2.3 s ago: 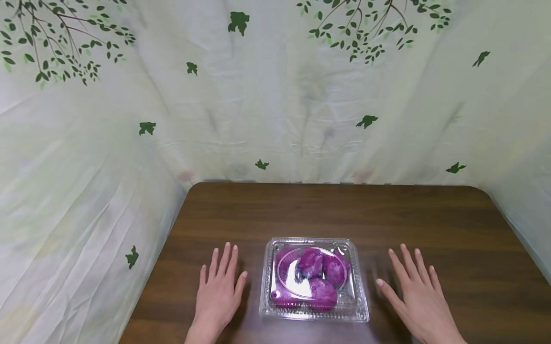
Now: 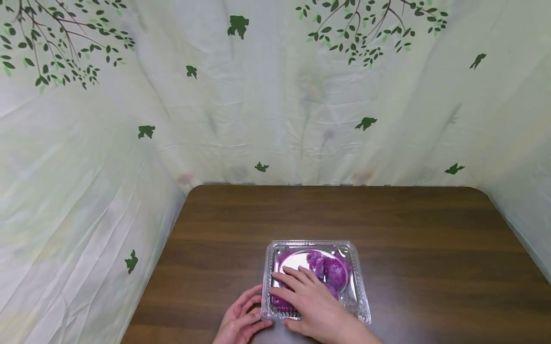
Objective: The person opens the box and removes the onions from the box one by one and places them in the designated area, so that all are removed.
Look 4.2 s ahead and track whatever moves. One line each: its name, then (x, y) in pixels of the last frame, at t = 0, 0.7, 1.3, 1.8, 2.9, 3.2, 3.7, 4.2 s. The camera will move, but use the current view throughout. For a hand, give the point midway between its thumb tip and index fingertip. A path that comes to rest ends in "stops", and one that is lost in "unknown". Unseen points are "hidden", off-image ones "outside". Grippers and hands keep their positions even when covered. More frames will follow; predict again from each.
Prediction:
left hand: (255, 298) (254, 295) (254, 293) (253, 289) (253, 289) (254, 288) stops
right hand: (267, 305) (259, 299) (256, 299) (254, 299) (252, 304) (252, 303) stops

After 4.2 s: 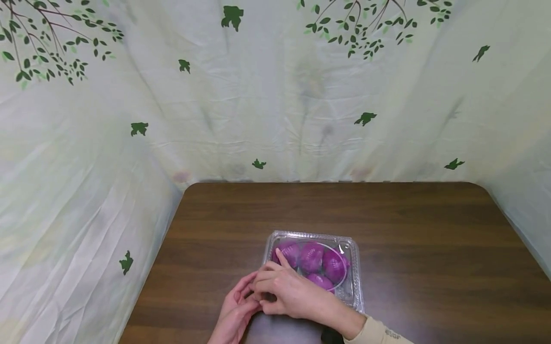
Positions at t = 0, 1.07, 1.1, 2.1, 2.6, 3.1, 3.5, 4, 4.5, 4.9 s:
clear plastic clamshell box: (312, 271) (309, 268) (309, 268) (309, 266) (310, 265) (310, 265) (310, 264) (310, 263) (311, 259) (310, 253)
left hand: (254, 285) (253, 284) (253, 284) (256, 282) (256, 282) (256, 282) (257, 282) (270, 276) unknown
right hand: (252, 300) (290, 289) (293, 289) (328, 281) (343, 276) (341, 267) (340, 257) (344, 241) (350, 221) (348, 207)

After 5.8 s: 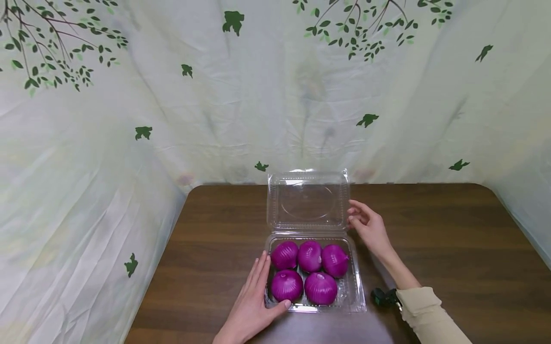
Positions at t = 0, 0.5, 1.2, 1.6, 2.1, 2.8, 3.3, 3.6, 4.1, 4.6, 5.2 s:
purple onion: (335, 261) (335, 261) (335, 261) (335, 261) (335, 259) (337, 258) (343, 255) (353, 250) (371, 242) (378, 245) (382, 248)
right hand: (342, 210) (340, 215) (342, 224) (329, 252) (324, 262) (326, 261) (330, 259) (339, 251) (359, 242) (366, 243) (368, 246)

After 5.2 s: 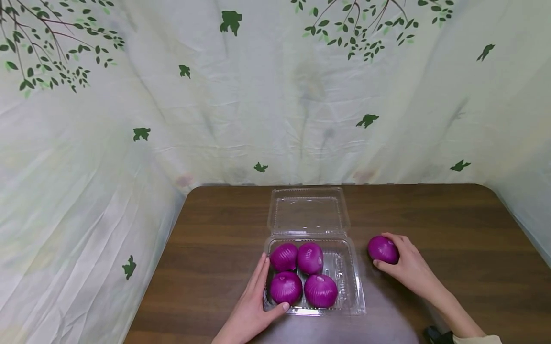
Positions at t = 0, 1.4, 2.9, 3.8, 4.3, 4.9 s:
purple onion: (320, 291) (320, 291) (319, 289) (321, 285) (326, 279) (334, 275)
right hand: (368, 247) (350, 267) (305, 286) (304, 282) (310, 278) (319, 276)

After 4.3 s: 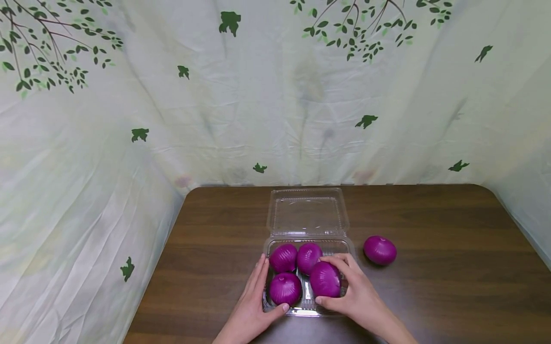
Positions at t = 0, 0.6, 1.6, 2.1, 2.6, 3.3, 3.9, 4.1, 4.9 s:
purple onion: (325, 280) (334, 276) (355, 269) (371, 264) (394, 257) (413, 251) (417, 252) (415, 253) (411, 254)
right hand: (309, 279) (318, 277) (344, 270) (358, 265) (382, 256) (405, 251) (406, 250) (405, 251) (404, 255)

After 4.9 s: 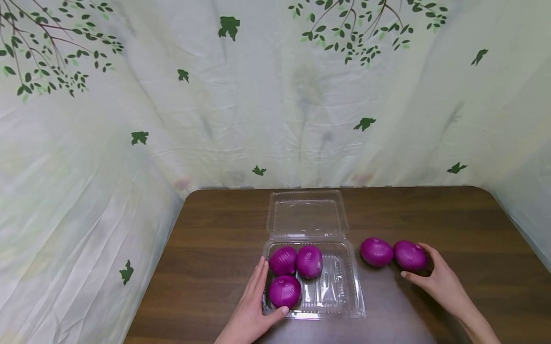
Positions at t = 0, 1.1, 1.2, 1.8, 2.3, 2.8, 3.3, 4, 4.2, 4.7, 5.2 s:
purple onion: (309, 262) (309, 262) (309, 262) (309, 262) (309, 262) (308, 262) (309, 263) (316, 265) (317, 267) (322, 272) (328, 276)
right hand: (403, 256) (348, 265) (341, 267) (310, 276) (302, 267) (296, 261) (294, 263) (305, 265) (306, 267) (310, 270) (315, 276)

